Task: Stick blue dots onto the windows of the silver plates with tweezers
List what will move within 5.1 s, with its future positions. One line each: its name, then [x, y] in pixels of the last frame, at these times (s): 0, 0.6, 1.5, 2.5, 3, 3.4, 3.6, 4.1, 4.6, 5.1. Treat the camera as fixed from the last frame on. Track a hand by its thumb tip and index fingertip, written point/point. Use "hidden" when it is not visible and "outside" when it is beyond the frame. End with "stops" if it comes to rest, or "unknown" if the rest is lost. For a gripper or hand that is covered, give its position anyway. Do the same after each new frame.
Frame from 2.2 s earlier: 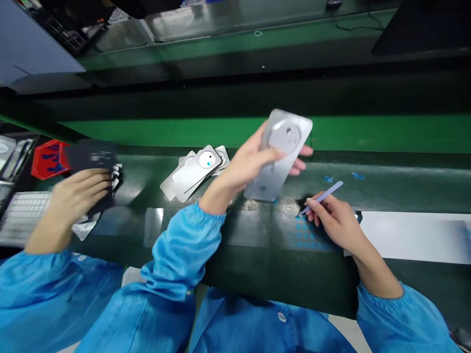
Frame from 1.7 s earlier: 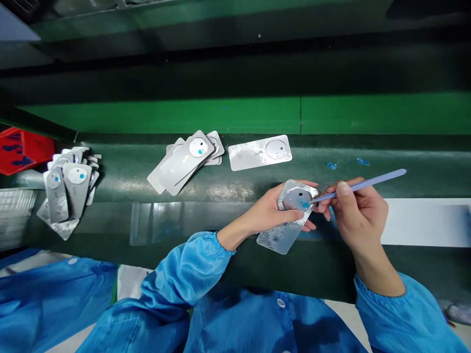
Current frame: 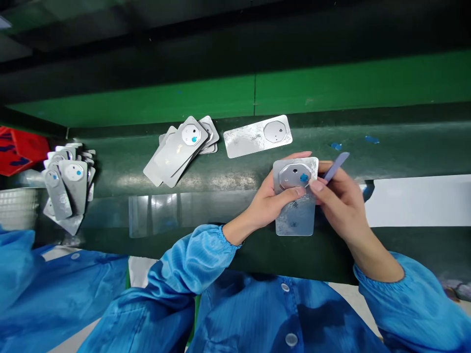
purple tweezers: [333, 171] [338, 173] [348, 175] [334, 181] [332, 180] [360, 159] [361, 158] [360, 159] [389, 166] [330, 171]
silver plate with round window: [295, 196] [300, 201] [177, 174] [108, 167] stops
silver plate with round window: [258, 136] [258, 136] [258, 136] [259, 140] [274, 181] [280, 205] [281, 203] [283, 201] [286, 200] [287, 201]
blue dot sticker: [304, 178] [309, 180] hidden [110, 153] stops
blue dot sticker: hidden hidden hidden hidden [300, 203] [300, 186] [301, 185] [302, 188] [299, 181] [300, 181]
left hand: [315, 191]/[307, 155] [319, 193]/[314, 158] [165, 151]/[166, 142] [267, 152]/[260, 122] [297, 162]/[306, 136] [311, 200]/[312, 165] [312, 200]/[314, 165] [315, 200]/[317, 162] [310, 191]/[309, 160] [311, 190]/[307, 157]
right hand: [311, 178]/[306, 172] [307, 180]/[308, 184] [324, 177]/[322, 174] [313, 187]/[305, 187] [315, 185]/[311, 192] [330, 161]/[322, 173] [330, 161]/[322, 173] [328, 160]/[322, 174] [352, 163]/[345, 167] [299, 179]/[301, 178]

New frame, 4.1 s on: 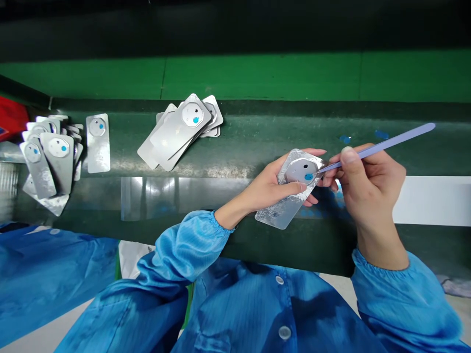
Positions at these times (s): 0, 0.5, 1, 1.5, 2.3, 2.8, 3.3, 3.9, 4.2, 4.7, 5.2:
purple tweezers: [375, 149] [407, 157] [339, 161] [338, 161] [336, 169] [437, 193] outside outside outside outside outside
silver plate with round window: [289, 189] [294, 187] [296, 189] [295, 190] [76, 138] hidden hidden hidden hidden hidden [98, 134]
stack of silver plates: hidden hidden hidden hidden hidden outside outside outside outside [468, 300] outside
blue dot sticker: [309, 177] [306, 171] [306, 170] [307, 170] hidden hidden hidden hidden hidden hidden [85, 115]
left hand: [322, 189]/[325, 153] [319, 180]/[317, 150] [320, 179]/[316, 146] [319, 190]/[318, 153] [77, 103]/[48, 92] unknown
right hand: [341, 148]/[331, 164] [367, 153]/[357, 157] [306, 169]/[307, 168] [303, 174]/[315, 180] [319, 172]/[312, 169] [417, 187]/[387, 169] outside outside outside outside/[465, 293] [441, 283]/[443, 275]

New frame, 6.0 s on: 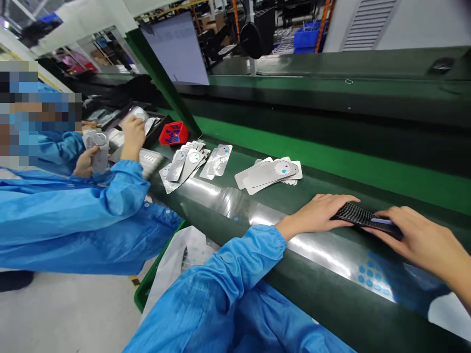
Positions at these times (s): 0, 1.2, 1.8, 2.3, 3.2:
purple tweezers: [383, 222] outside outside outside hidden
stack of silver plates: [366, 219] [368, 196] stops
silver plate with round window: hidden [468, 170] [327, 235] [307, 223] [307, 223]
long strip of blue dot stickers: [442, 309] [442, 309] [442, 309] outside outside
left hand: [356, 226]/[364, 203] [318, 220]/[324, 219] [357, 221]/[346, 219] [411, 273]/[423, 260] outside
right hand: [369, 230]/[370, 221] [448, 157]/outside outside/[454, 257] outside unknown

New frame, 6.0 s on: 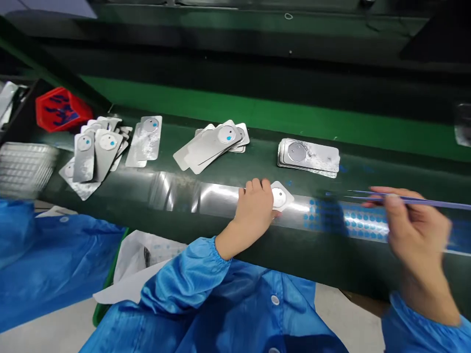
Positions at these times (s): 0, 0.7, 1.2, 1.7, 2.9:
purple tweezers: hidden [337, 204] [353, 169] [352, 170] [346, 173]
silver plate with round window: [271, 200] [282, 180] [289, 196] [287, 197] [293, 194]
blue dot sticker: hidden [307, 215] [303, 184] [303, 186] [302, 179]
left hand: [276, 215]/[267, 191] [302, 174]/[299, 160] [312, 195]/[315, 176] [312, 198]/[316, 180] [311, 186]/[308, 166]

